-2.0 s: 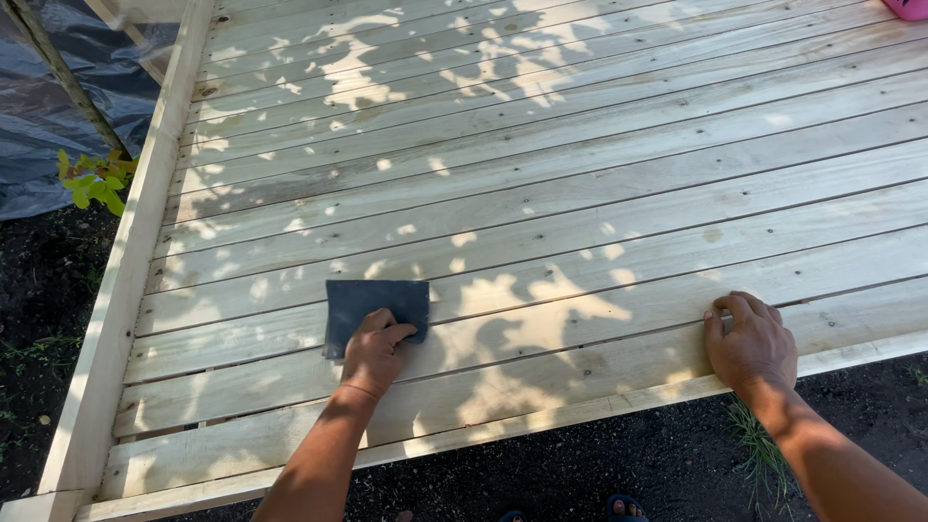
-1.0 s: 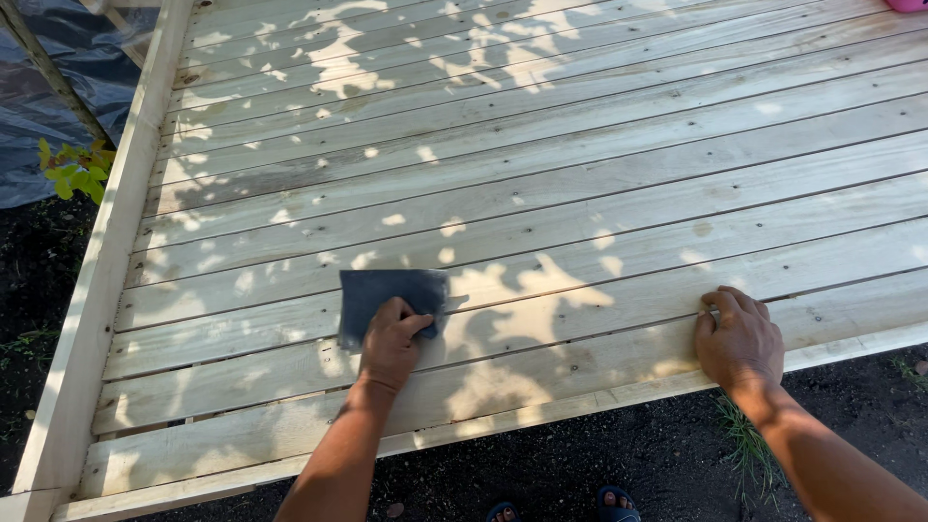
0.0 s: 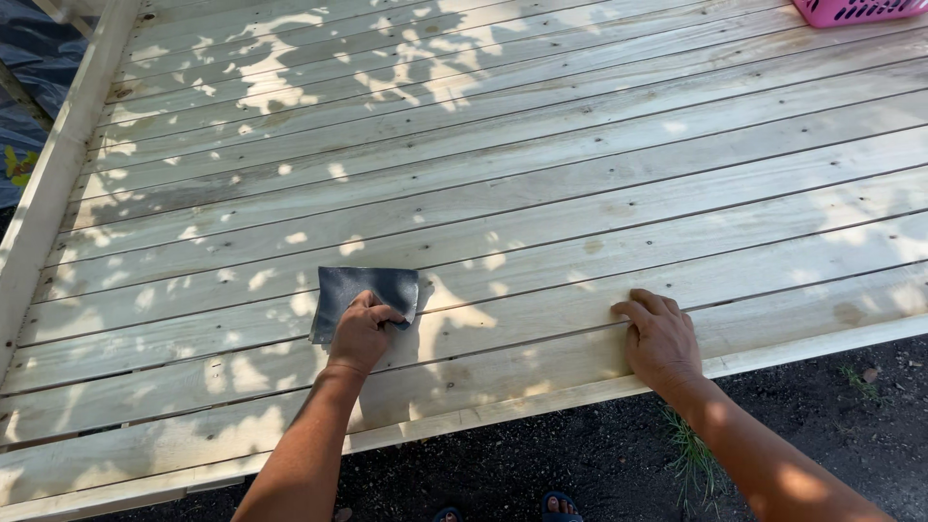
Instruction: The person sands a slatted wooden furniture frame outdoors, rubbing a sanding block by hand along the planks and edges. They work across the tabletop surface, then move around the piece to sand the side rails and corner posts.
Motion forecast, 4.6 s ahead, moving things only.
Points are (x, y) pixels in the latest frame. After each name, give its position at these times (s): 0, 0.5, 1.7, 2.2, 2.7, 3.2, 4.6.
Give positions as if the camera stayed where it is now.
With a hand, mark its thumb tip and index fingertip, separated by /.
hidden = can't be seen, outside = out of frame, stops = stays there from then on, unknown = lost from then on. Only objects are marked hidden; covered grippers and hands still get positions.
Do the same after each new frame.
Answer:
dark gray sandpaper sheet: (365, 302) (555, 265) (614, 255) (401, 297) (168, 349) (143, 354) (184, 403)
left hand: (392, 317)/(409, 312) (576, 283)/(585, 279) (643, 276)/(653, 277) (426, 324)/(437, 310) (201, 355)/(220, 336) (190, 367)/(182, 334) (222, 405)/(233, 364)
right hand: (627, 317)/(614, 302) (647, 304)/(641, 285) (718, 293)/(712, 282) (627, 310)/(637, 292) (516, 329)/(527, 307) (523, 327)/(531, 309) (509, 319)/(520, 301)

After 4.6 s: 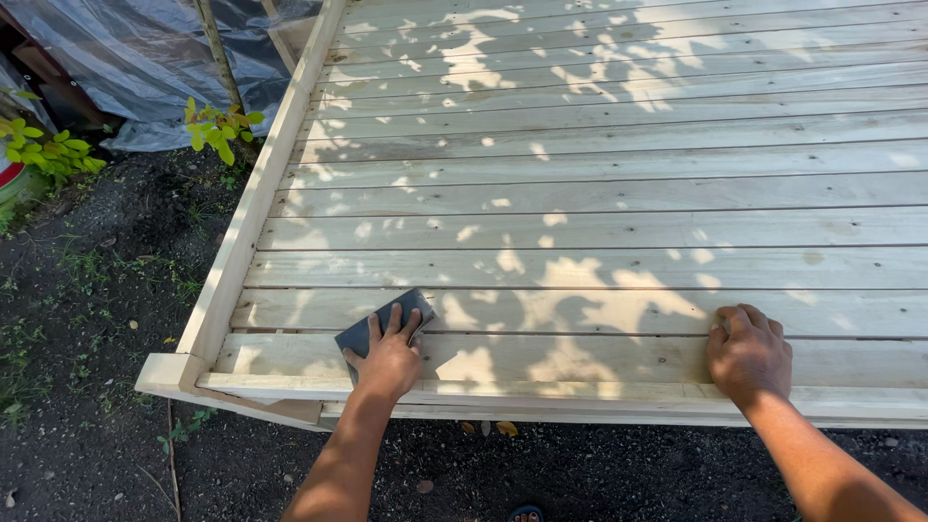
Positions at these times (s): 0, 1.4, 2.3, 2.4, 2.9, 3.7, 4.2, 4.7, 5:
dark gray sandpaper sheet: (384, 331) (612, 368) (399, 364) (323, 367) (329, 360) (315, 357) (285, 360) (258, 377) (301, 375)
left hand: (418, 339)/(424, 306) (653, 394)/(636, 346) (441, 354)/(431, 319) (372, 345)/(354, 311) (367, 366)/(365, 326) (365, 363)/(344, 318) (332, 355)/(314, 317) (304, 374)/(303, 351) (334, 385)/(337, 354)
right hand: (711, 315)/(719, 301) (714, 335)/(717, 299) (719, 326)/(735, 286) (709, 325)/(734, 291) (537, 321)/(568, 291) (544, 324)/(577, 291) (511, 321)/(551, 293) (488, 326)/(529, 296) (493, 328)/(531, 299)

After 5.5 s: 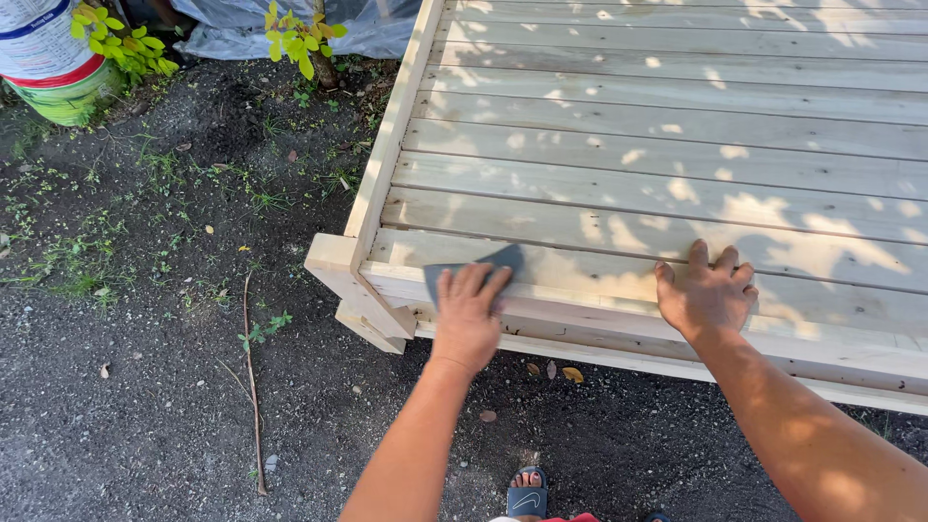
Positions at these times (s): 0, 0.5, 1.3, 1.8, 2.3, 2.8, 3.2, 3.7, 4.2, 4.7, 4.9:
dark gray sandpaper sheet: (473, 280) (548, 292) (406, 279) (420, 269) (431, 270) (470, 272) (573, 290) (560, 286) (491, 279) (504, 282) (719, 320)
left hand: (506, 300)/(511, 262) (579, 317)/(598, 276) (449, 276)/(444, 240) (460, 271)/(461, 239) (470, 273)/(473, 238) (505, 284)/(511, 249) (593, 306)/(600, 265) (595, 308)/(597, 263) (531, 293)/(526, 249) (547, 283)/(541, 245) (748, 346)/(759, 300)
right hand: (652, 260)/(695, 236) (653, 259)/(696, 232) (650, 259)/(695, 232) (651, 261)/(693, 233) (650, 259)/(695, 231) (652, 260)/(692, 232) (657, 259)/(693, 231) (660, 258)/(692, 231) (660, 258)/(692, 227) (741, 253)/(742, 231) (810, 234)/(795, 220)

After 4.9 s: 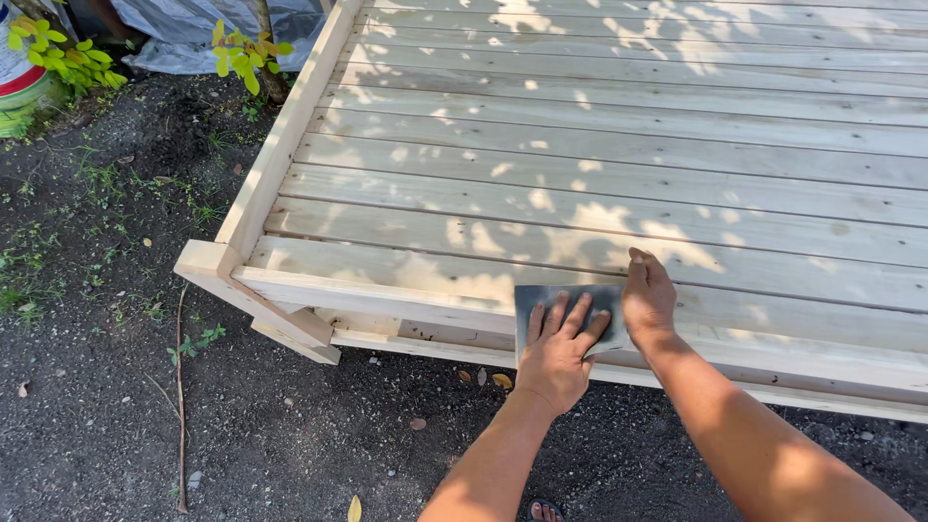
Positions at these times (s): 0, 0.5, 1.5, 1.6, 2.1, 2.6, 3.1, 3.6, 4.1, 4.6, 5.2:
dark gray sandpaper sheet: (568, 319) (572, 305) (383, 282) (438, 278) (372, 274) (334, 267) (439, 280) (543, 293) (648, 311) (709, 324) (721, 332)
left hand: (591, 342)/(601, 300) (607, 323)/(600, 297) (428, 269)/(415, 236) (481, 275)/(465, 245) (405, 257)/(366, 238) (363, 248)/(328, 219) (479, 280)/(468, 242) (581, 314)/(581, 271) (686, 337)/(686, 289) (745, 363)/(759, 311) (747, 372)/(774, 328)
right hand: (627, 240)/(624, 227) (738, 273)/(752, 257) (740, 273)/(763, 264) (738, 275)/(764, 266) (741, 282)/(770, 268) (741, 284)/(770, 268) (740, 280)/(767, 267) (728, 278)/(754, 265) (759, 293)/(765, 260) (802, 289)/(819, 274) (807, 282)/(820, 270)

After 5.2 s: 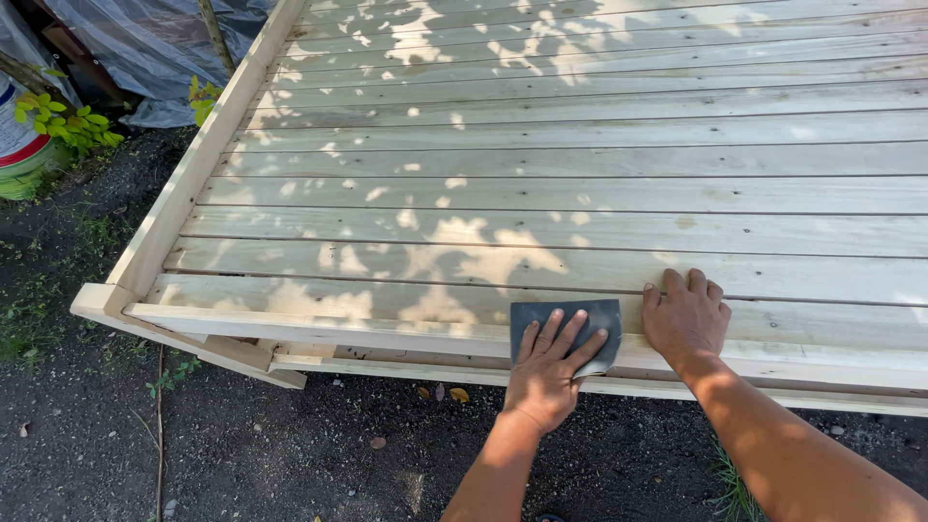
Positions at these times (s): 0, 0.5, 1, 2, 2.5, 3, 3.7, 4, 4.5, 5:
dark gray sandpaper sheet: (566, 335) (560, 329) (541, 328) (460, 322) (353, 320) (393, 313) (355, 318) (536, 331) (535, 331) (508, 326)
left hand: (591, 373)/(611, 327) (595, 363)/(597, 311) (575, 348)/(581, 311) (498, 331)/(495, 289) (396, 295)/(379, 267) (434, 294)/(414, 259) (396, 296)/(387, 270) (563, 359)/(573, 325) (566, 348)/(577, 319) (541, 338)/(544, 321)

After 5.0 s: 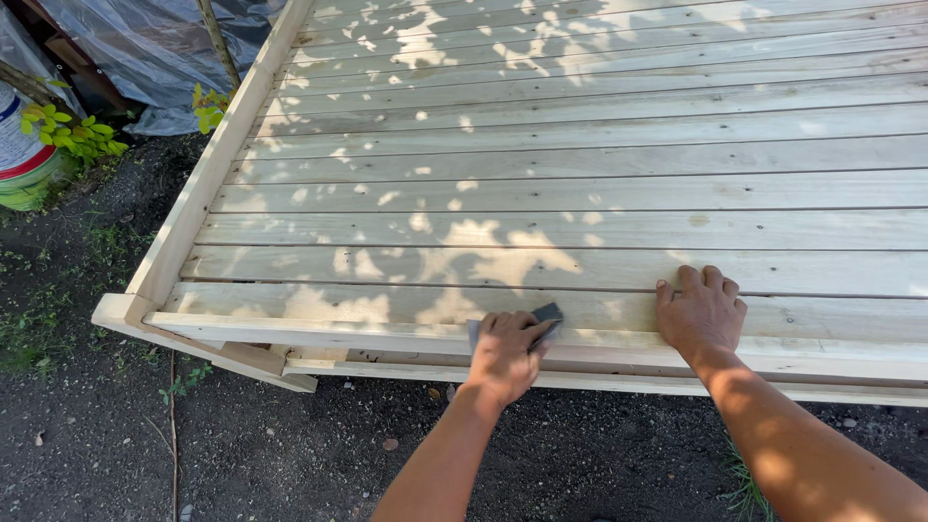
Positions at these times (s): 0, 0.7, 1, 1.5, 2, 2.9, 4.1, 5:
dark gray sandpaper sheet: (515, 328) (571, 330) (458, 331) (454, 336) (621, 346) (531, 356) (634, 343) (602, 353)
left hand: (548, 339)/(551, 322) (609, 344)/(621, 310) (497, 318)/(493, 291) (502, 322)/(488, 296) (647, 362)/(656, 316) (574, 346)/(567, 302) (668, 360)/(677, 312) (625, 375)/(649, 323)
right hand: (657, 278)/(682, 266) (655, 280)/(671, 265) (667, 283)/(672, 263) (687, 283)/(697, 258) (684, 286)/(695, 259) (682, 287)/(696, 261) (700, 288)/(695, 259) (699, 282)/(697, 256)

